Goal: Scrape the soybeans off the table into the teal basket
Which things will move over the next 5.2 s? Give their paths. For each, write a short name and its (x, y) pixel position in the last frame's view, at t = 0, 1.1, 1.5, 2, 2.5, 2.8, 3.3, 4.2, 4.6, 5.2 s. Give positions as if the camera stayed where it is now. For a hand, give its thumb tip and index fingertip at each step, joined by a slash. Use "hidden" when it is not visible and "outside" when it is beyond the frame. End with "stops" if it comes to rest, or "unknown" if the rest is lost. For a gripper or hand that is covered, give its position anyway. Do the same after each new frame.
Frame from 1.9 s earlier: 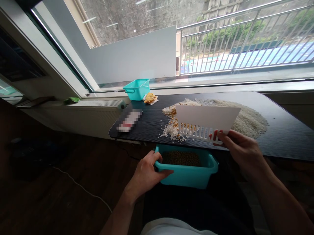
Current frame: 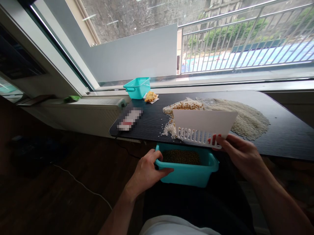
white slotted plastic scraper: (203, 126) (205, 120) (202, 121) (200, 124) (199, 124) (194, 124) (192, 125) (186, 128) (203, 130) (218, 129)
right hand: (215, 136)/(211, 137) (214, 129)/(211, 132) (211, 130)/(209, 133) (212, 133)/(208, 135) (211, 133)/(207, 134) (207, 133)/(203, 134) (201, 134)/(201, 137) (195, 140)/(194, 145) (208, 146)/(206, 149) (224, 144)/(222, 149)

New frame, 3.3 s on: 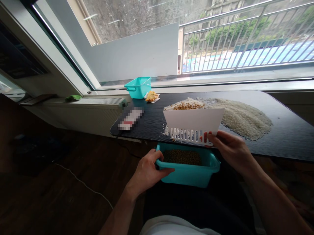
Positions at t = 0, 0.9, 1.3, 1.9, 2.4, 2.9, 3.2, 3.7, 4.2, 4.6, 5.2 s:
white slotted plastic scraper: (193, 125) (187, 128) (205, 130) (220, 129) (233, 123) (227, 124) (233, 129) (231, 131) (225, 126) (222, 126) (225, 128)
right hand: (203, 134)/(202, 137) (196, 140)/(195, 145) (210, 146)/(207, 149) (226, 144)/(224, 149) (234, 136)/(235, 143) (230, 140)/(231, 146) (238, 145)/(237, 149) (238, 147)/(235, 151) (228, 140)/(228, 146) (227, 139)/(226, 145) (230, 143)/(228, 147)

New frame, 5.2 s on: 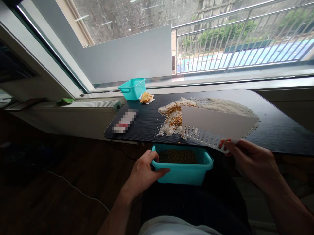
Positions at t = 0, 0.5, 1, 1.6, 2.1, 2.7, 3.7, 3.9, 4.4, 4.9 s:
white slotted plastic scraper: (216, 127) (212, 125) (212, 128) (204, 132) (188, 128) (185, 134) (236, 129) (237, 125) (224, 124) (218, 122)
right hand: (221, 140)/(220, 144) (216, 138)/(217, 143) (216, 141)/(217, 145) (213, 146)/(212, 148) (197, 139)/(199, 145) (196, 145)/(194, 150) (237, 147)/(237, 152) (237, 142)/(235, 144) (225, 138)/(227, 145) (221, 138)/(222, 143)

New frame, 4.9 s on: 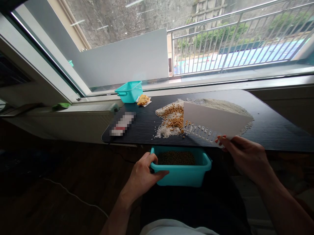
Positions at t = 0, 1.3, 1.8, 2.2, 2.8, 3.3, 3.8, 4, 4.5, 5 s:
white slotted plastic scraper: (214, 123) (213, 129) (204, 131) (207, 133) (215, 125) (206, 124) (205, 123) (208, 123) stops
right hand: (217, 138)/(219, 143) (220, 143)/(218, 147) (213, 145)/(209, 147) (216, 146)/(213, 147) (222, 141)/(219, 144) (213, 135)/(212, 142) (211, 133)/(211, 141) (215, 134)/(212, 140) (215, 135)/(212, 140) (217, 136)/(214, 143)

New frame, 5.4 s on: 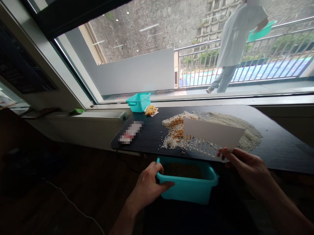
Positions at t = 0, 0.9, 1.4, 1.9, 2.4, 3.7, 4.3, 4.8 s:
white slotted plastic scraper: (211, 138) (210, 137) (216, 141) (214, 140) (212, 140) (211, 142) (206, 143) (203, 145)
right hand: (219, 149)/(217, 156) (218, 144)/(216, 152) (223, 152)/(223, 158) (221, 152)/(221, 158) (220, 151)/(218, 157) (220, 153)/(221, 161) (217, 155)/(215, 160) (213, 158)/(210, 161)

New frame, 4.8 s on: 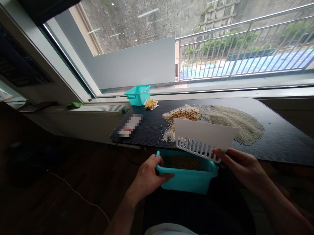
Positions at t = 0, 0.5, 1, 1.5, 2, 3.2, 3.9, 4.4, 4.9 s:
white slotted plastic scraper: (204, 138) (222, 134) (221, 129) (207, 131) (202, 137) (210, 134) (207, 132) (206, 133) (211, 135)
right hand: (214, 151)/(210, 154) (225, 149)/(223, 151) (220, 143)/(223, 147) (211, 145)/(210, 147) (212, 150)/(213, 156) (216, 144)/(218, 152) (213, 142)/(215, 152) (213, 144)/(216, 153) (220, 147)/(220, 155)

